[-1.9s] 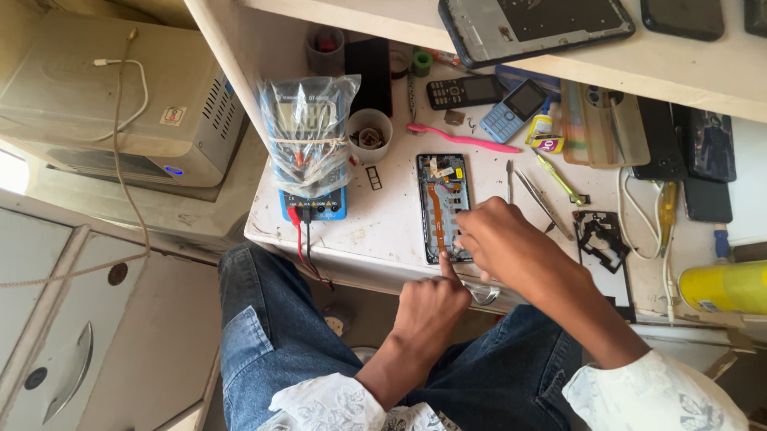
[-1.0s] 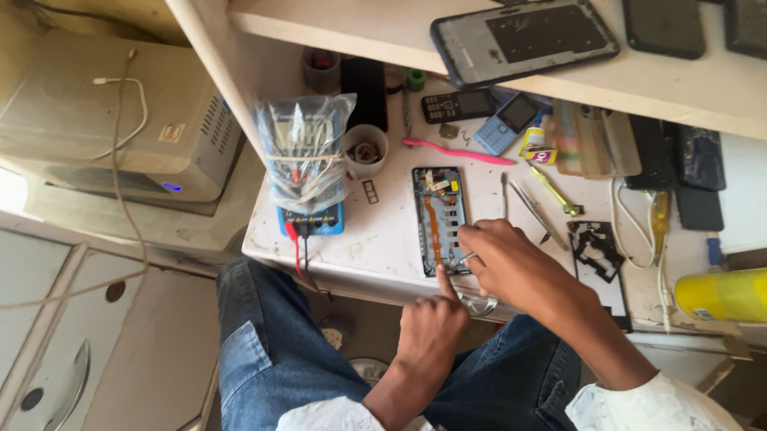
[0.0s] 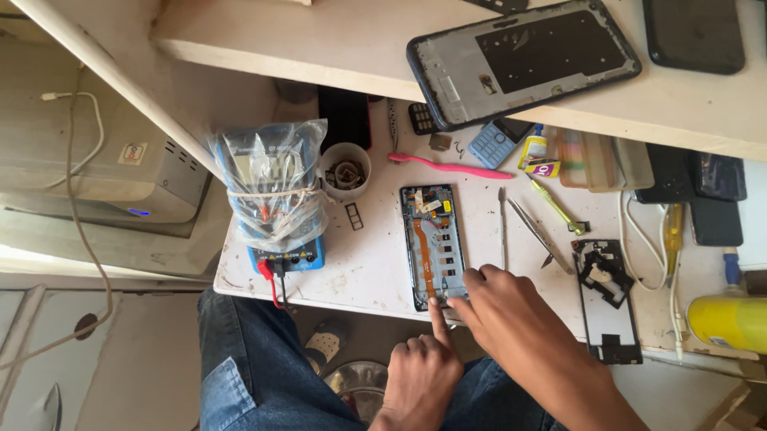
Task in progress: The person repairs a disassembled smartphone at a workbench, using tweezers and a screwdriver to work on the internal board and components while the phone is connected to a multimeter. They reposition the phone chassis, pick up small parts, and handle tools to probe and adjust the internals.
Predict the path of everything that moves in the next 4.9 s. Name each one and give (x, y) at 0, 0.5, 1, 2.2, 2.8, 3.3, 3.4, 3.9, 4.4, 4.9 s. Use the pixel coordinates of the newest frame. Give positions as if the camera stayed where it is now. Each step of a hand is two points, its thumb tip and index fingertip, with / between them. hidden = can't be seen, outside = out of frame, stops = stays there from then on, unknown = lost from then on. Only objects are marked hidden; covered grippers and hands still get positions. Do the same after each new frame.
opened smartphone chassis with orange flex cable: (434, 247) (430, 247) (431, 237) (431, 230) (435, 228) stops
silver precision screwdriver: (460, 299) hidden hidden hidden hidden (462, 272) (461, 273) (452, 269) (469, 275) (603, 357)
left hand: (431, 350)/(432, 304) (428, 350)/(427, 301) (422, 344)/(424, 286) (409, 293)/(420, 282) (416, 279)/(418, 280) (416, 278)/(421, 273) (405, 270)/(404, 254) (422, 261)/(408, 222) (432, 268)/(406, 221) (421, 270)/(401, 223)
right hand: (458, 304)/(470, 292) (461, 302)/(470, 294) (465, 291)/(455, 272) (451, 273)/(448, 260) (447, 265)/(454, 264) (457, 273)/(464, 269) (461, 279)/(465, 271) (460, 273)/(459, 267) (473, 285)/(465, 270) (599, 358)/(601, 339)

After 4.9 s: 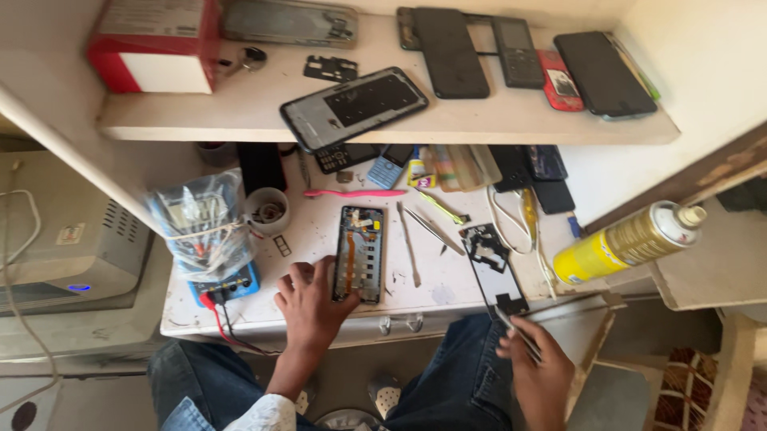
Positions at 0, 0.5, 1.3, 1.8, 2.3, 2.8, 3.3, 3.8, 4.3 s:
silver precision screwdriver: (515, 332) (508, 300) (506, 296) (509, 301) (465, 323) (461, 326) (461, 328) (458, 327) (453, 330)
tiny dark phone part: hidden hidden hidden hidden hidden (408, 295) (408, 296) (408, 299) (391, 309)
left hand: (355, 296)/(329, 258) (357, 295)/(329, 258) (356, 294)/(329, 258) (344, 282)/(320, 256) (397, 292)/(412, 290) (397, 294)/(406, 297) (398, 298)/(407, 301) (362, 278)/(415, 273) (344, 266)/(416, 259)
right hand: (512, 333)/(511, 317) (504, 304)/(506, 289) (505, 301)/(505, 287) (506, 305)/(504, 292) (484, 335)/(474, 321) (486, 341)/(472, 325) (484, 343)/(472, 327) (480, 342)/(467, 325) (467, 346)/(460, 325)

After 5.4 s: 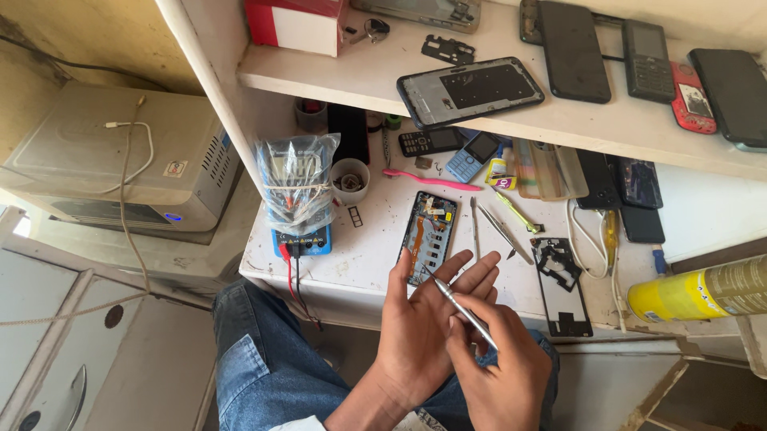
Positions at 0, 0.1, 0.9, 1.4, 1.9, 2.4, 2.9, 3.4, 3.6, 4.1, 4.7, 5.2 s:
silver precision screwdriver: (464, 311) (463, 311) (487, 310) (493, 331) (505, 394) (503, 386) (479, 322) (472, 326) stops
tiny dark phone part: (425, 269) (426, 267) hidden hidden hidden hidden (435, 287) (431, 279) (433, 278) (433, 277) (435, 283) (426, 277)
left hand: (401, 252)/(473, 254) (402, 252)/(468, 253) (476, 342)/(484, 327) (453, 328)/(459, 330) (441, 336)/(449, 341) (444, 330)/(450, 334) (422, 285)/(430, 280) (418, 272)/(429, 277) (424, 272)/(434, 276) (428, 273)/(437, 278) (427, 281)/(433, 283) (424, 275)/(429, 278)
right hand: (451, 322)/(462, 293) (452, 325)/(460, 294) (499, 336)/(496, 306) (515, 367)/(516, 341) (535, 392)/(520, 385) (533, 401)/(523, 394) (491, 330)/(477, 316) (480, 338)/(475, 321) stops

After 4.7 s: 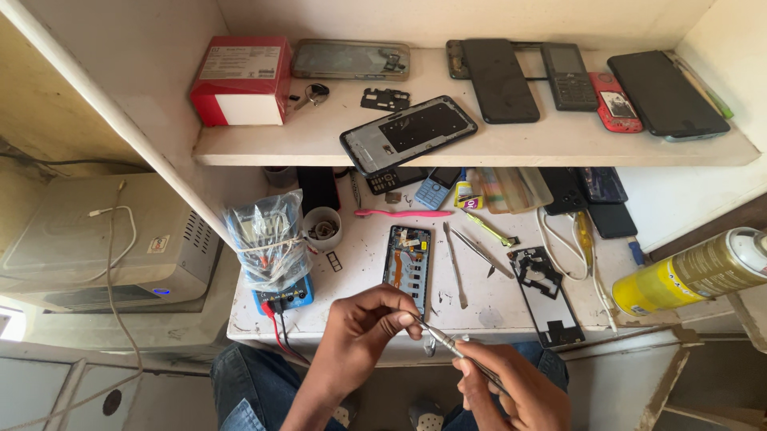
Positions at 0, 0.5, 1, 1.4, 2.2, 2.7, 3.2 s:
silver precision screwdriver: (460, 352) (458, 349) (459, 349) (459, 349) (458, 348) (449, 338) (449, 342)
tiny dark phone part: (416, 317) (406, 312) (405, 313) (405, 313) (408, 310) (406, 302) (393, 297)
left hand: (408, 316)/(415, 317) (404, 311)/(411, 312) (403, 313)/(409, 315) (403, 314)/(410, 315) (404, 309)/(408, 310) (400, 304)/(400, 297) (386, 296)/(394, 297)
right hand: (467, 367)/(462, 342) (467, 363)/(463, 343) (469, 365)/(462, 346) (474, 360)/(461, 345) (464, 360)/(457, 338) (453, 342)/(443, 329) (454, 348)/(443, 333)

